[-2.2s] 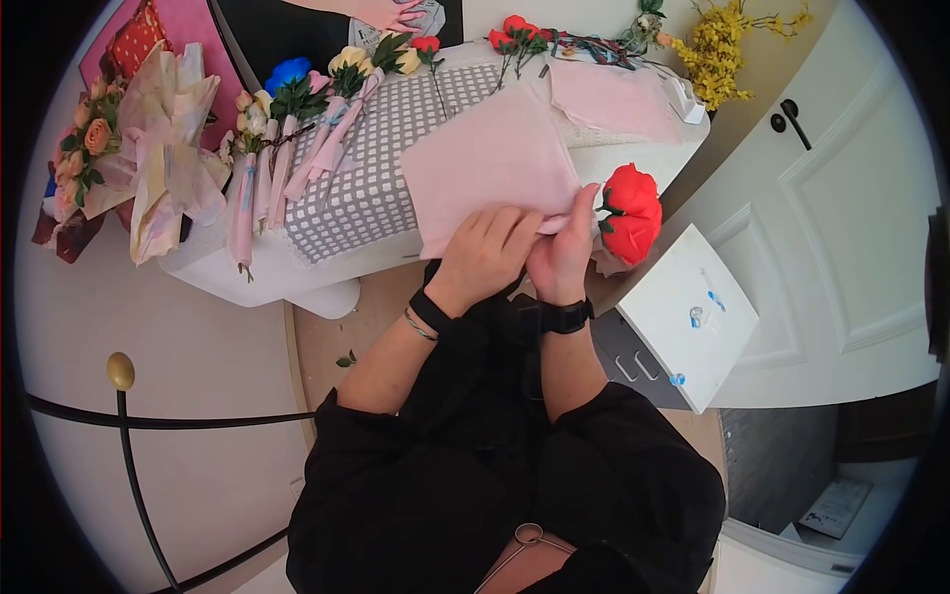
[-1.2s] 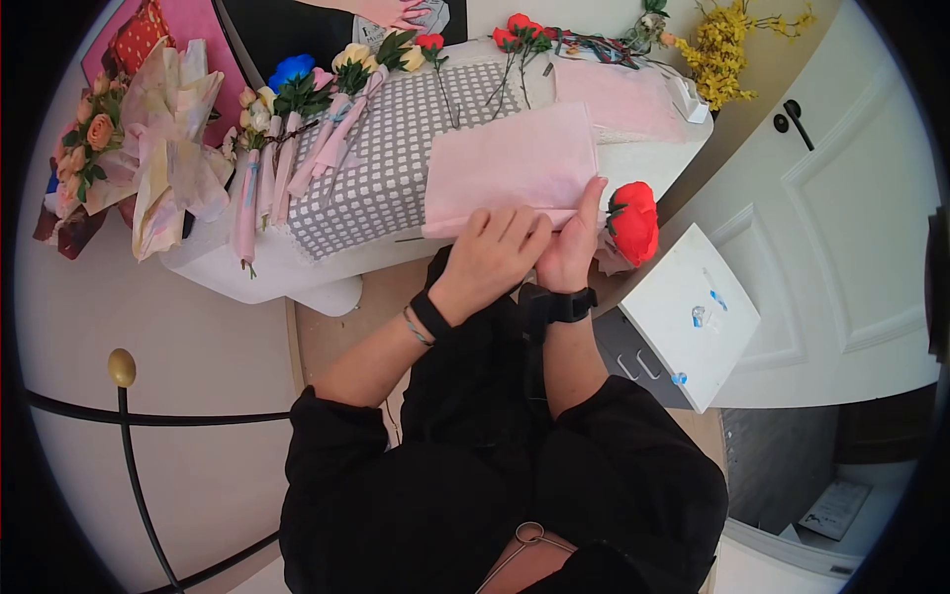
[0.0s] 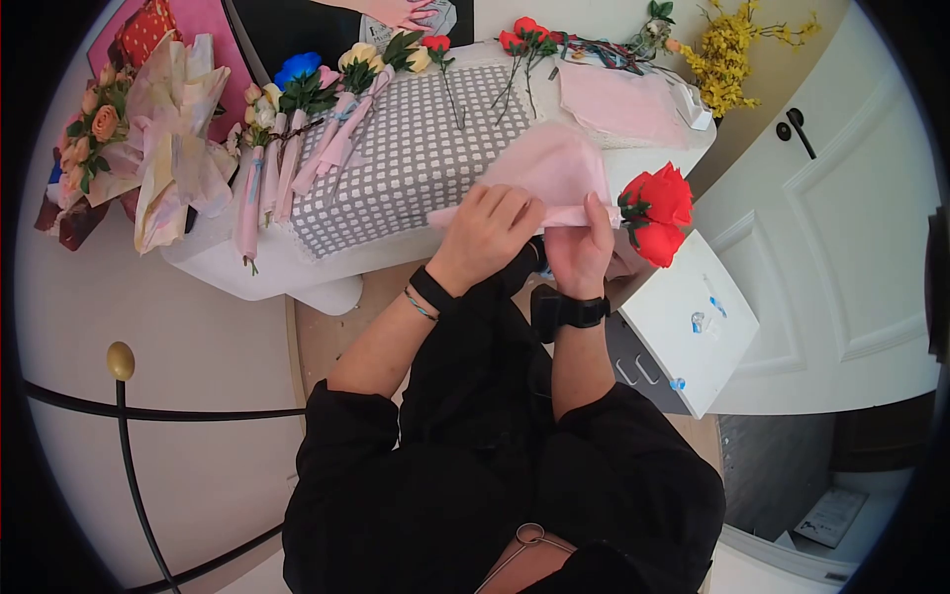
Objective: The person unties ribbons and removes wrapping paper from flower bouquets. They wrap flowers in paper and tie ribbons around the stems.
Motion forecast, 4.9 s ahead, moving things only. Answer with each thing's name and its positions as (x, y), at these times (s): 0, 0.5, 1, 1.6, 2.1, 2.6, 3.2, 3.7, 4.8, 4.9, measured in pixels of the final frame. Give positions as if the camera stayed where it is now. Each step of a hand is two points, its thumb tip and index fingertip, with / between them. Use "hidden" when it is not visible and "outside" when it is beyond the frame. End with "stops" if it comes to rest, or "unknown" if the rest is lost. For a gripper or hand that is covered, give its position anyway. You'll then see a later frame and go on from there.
bunch of red roses: (647, 214) (651, 213) (656, 217) (648, 196) (650, 203) (632, 225) (634, 237) (642, 237) (632, 226) (636, 230)
pink wrapping paper sheet: (543, 178) (541, 187) (555, 181) (528, 223) (527, 202) (512, 201) (516, 197) (525, 213) (530, 225) (531, 224)
left hand: (525, 223)/(537, 204) (490, 225)/(496, 214) (478, 211)/(490, 186) (483, 275)/(497, 271) (450, 294)/(447, 274) (531, 243)/(533, 230) (526, 247)/(534, 230) (530, 258)/(541, 234) (513, 244)/(512, 235) (518, 244)/(520, 229)
right hand: (598, 190)/(580, 166) (624, 189)/(597, 167) (634, 190)/(612, 166) (612, 192)/(593, 175) (604, 187)/(589, 172) (584, 202)/(564, 185) (581, 216)/(566, 187) (616, 208)/(583, 189) (599, 198)/(571, 191) (607, 200)/(575, 201)

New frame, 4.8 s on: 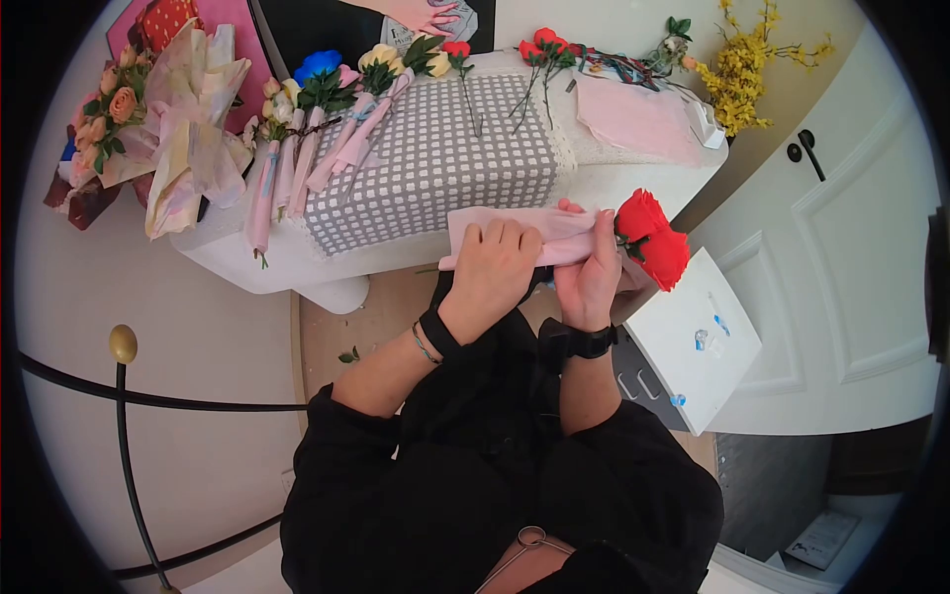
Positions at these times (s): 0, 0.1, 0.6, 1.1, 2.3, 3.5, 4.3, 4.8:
bunch of red roses: (643, 241) (647, 245) (650, 235) (640, 231) (616, 230) (624, 226) (591, 158) (468, 60)
pink wrapping paper sheet: (543, 235) (545, 234) (554, 231) (562, 259) (549, 271) (551, 267) (549, 206) (469, 141)
left hand: (525, 253)/(525, 244) (531, 253)/(533, 239) (540, 250)/(549, 236) (551, 287)/(542, 269) (544, 292)/(529, 282) (549, 290)/(542, 275) (535, 223)/(533, 214) (469, 110)/(477, 123)
right hand: (613, 212)/(585, 204) (620, 214)/(589, 214) (633, 226)/(602, 221) (593, 237)/(560, 208) (579, 231)/(544, 220) (596, 216)/(559, 210) (536, 215)/(523, 192) (621, 118)/(617, 117)

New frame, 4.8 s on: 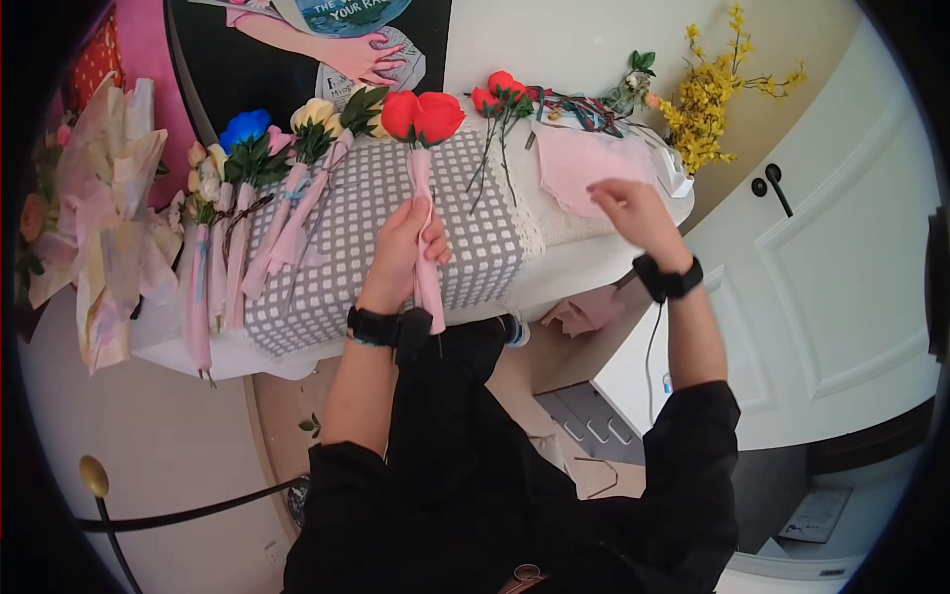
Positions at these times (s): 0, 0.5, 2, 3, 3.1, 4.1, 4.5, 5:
bunch of red roses: (420, 131) (428, 126) hidden (609, 280) (609, 272) (668, 430) (631, 430) (626, 312)
pink wrapping paper sheet: (425, 238) (422, 223) (512, 281) (534, 310) (533, 305) (570, 452) (565, 425) (556, 351)
dark brown ribbon: hidden (552, 113) (521, 408) (530, 337) (527, 332) (529, 438) (549, 432) (545, 376)
left hand: (422, 198)/(433, 213) (418, 194)/(433, 206) (498, 301)/(484, 293) (511, 332)/(500, 328) (510, 327)/(499, 322) (556, 472)/(554, 471) (536, 437)/(539, 438) (534, 374)/(539, 372)
right hand: (598, 195)/(593, 191) (564, 119)/(563, 120) (555, 294)/(549, 289) (632, 400)/(629, 402) (612, 412)/(607, 408) (561, 409)/(555, 395) (600, 426)/(601, 417) (569, 419)/(565, 414)

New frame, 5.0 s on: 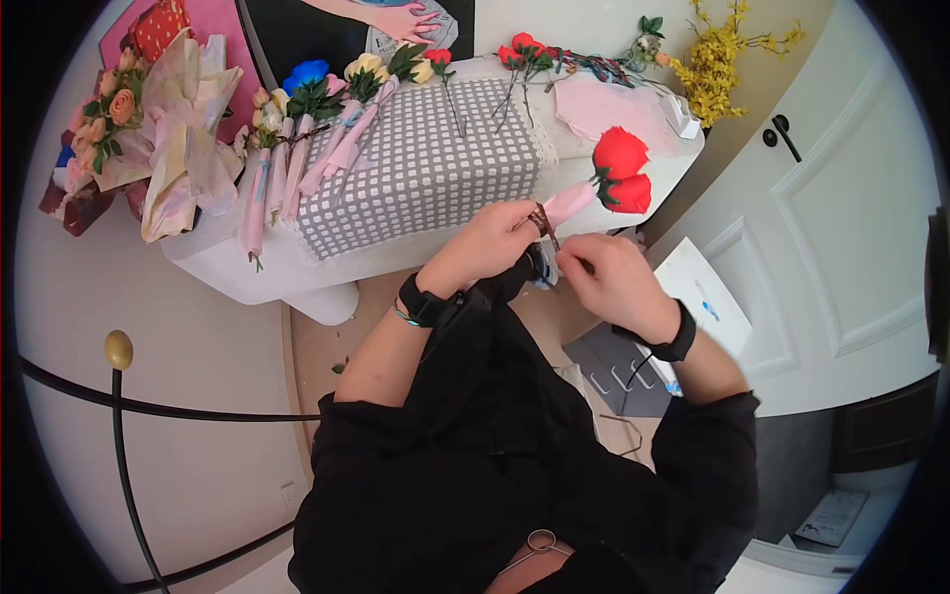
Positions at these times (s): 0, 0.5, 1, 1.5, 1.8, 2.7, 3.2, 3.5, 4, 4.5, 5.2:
bunch of red roses: (613, 175) (593, 175) (559, 140) (522, 108) (468, 70) (480, 106) (487, 107) (492, 112) (491, 112) (497, 113) (448, 74)
pink wrapping paper sheet: (557, 209) (542, 216) (515, 198) (501, 157) (458, 119) (467, 134) (469, 137) (471, 144) (468, 153) (476, 152) (443, 141)
dark brown ribbon: (548, 229) (539, 233) (535, 204) (510, 166) (480, 137) (477, 167) (482, 157) (486, 155) (484, 184) (485, 197) (451, 122)
left hand: (538, 227)/(544, 231) (534, 228)/(540, 238) (513, 202)/(502, 187) (499, 168)/(507, 161) (459, 123)/(464, 121) (475, 136)/(470, 150) (471, 147)/(471, 154) (475, 160)/(475, 161) (470, 168)/(480, 169) (479, 169)/(486, 167) (440, 121)/(434, 122)
right hand: (569, 267)/(567, 266) (552, 242)/(553, 258) (559, 209)/(559, 225) (519, 158)/(514, 176) (488, 131)/(479, 147) (478, 204)/(476, 211) (503, 140)/(504, 144) (504, 156)/(502, 158) (514, 189)/(512, 185) (483, 191)/(476, 192) (453, 130)/(447, 143)

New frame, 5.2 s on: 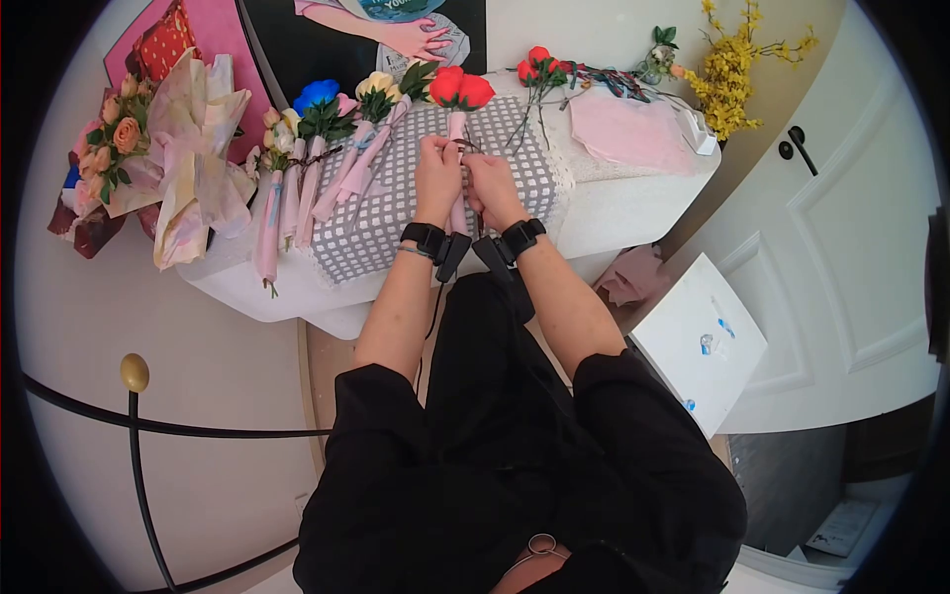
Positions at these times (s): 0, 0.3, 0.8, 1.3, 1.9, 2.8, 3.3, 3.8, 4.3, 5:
bunch of red roses: (460, 98) (463, 112) (460, 120) (460, 120) (460, 120) (460, 120) (460, 120) (460, 120) (443, 124) (444, 124)
pink wrapping paper sheet: (457, 166) (454, 180) (452, 195) (452, 195) (452, 195) (452, 195) (452, 195) (452, 195) (453, 202) (452, 212)
dark brown ribbon: (465, 147) (458, 158) (448, 163) (451, 163) (459, 157) (478, 174) (467, 162) (467, 158) (467, 144) (464, 138)
left hand: (454, 146)/(448, 146) (443, 145)/(440, 149) (425, 149)/(432, 154) (443, 166)/(443, 167) (468, 154)/(454, 160) (474, 181)/(476, 181) (471, 170)/(466, 171) (469, 166)/(464, 171) (456, 157)/(454, 158) (457, 151)/(451, 154)
right hand: (467, 156)/(461, 169) (459, 162)/(461, 181) (457, 165)/(468, 174) (456, 165)/(465, 173) (459, 164)/(468, 172) (481, 187)/(485, 185) (480, 172)/(480, 159) (470, 168)/(471, 154) (456, 169)/(459, 152) (456, 161)/(462, 170)

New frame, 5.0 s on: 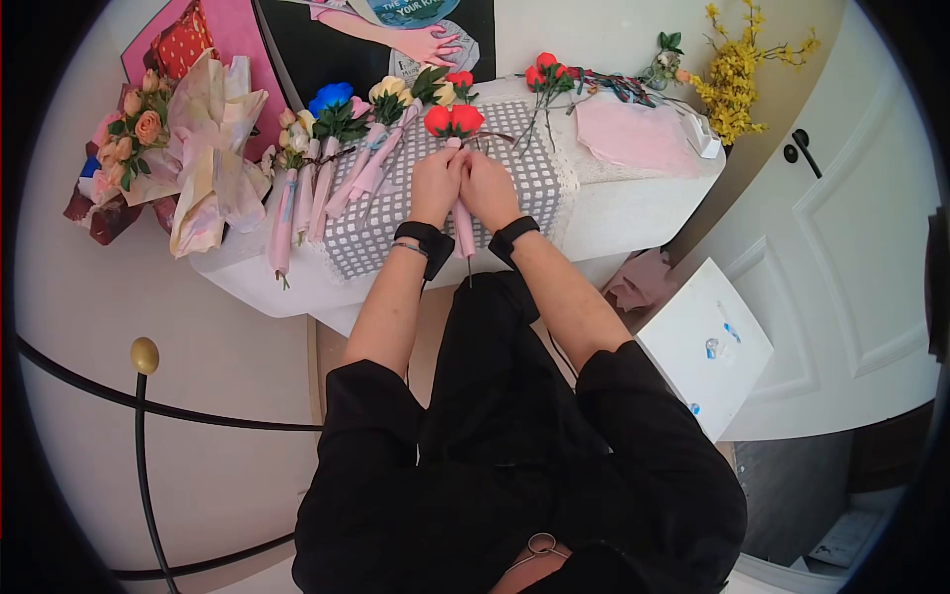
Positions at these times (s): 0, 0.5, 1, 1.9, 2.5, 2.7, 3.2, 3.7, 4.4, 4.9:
dark brown ribbon: (472, 140) (467, 151) (468, 152) (463, 173) stops
left hand: (465, 152)/(460, 155) (461, 174)/(456, 166) (456, 170)/(459, 162) (466, 183)/(458, 189) (462, 185)/(456, 191) (460, 183)/(456, 189) (450, 177)/(453, 176) (447, 176)/(447, 173) (441, 180)/(436, 175) (437, 186)/(436, 180)
right hand: (464, 161)/(470, 170) (465, 155)/(466, 169) (465, 159)/(466, 172) (471, 162)/(471, 164) (467, 170)/(467, 168) (466, 178)/(463, 172) (466, 179)/(462, 172) (472, 175)/(466, 169) stops

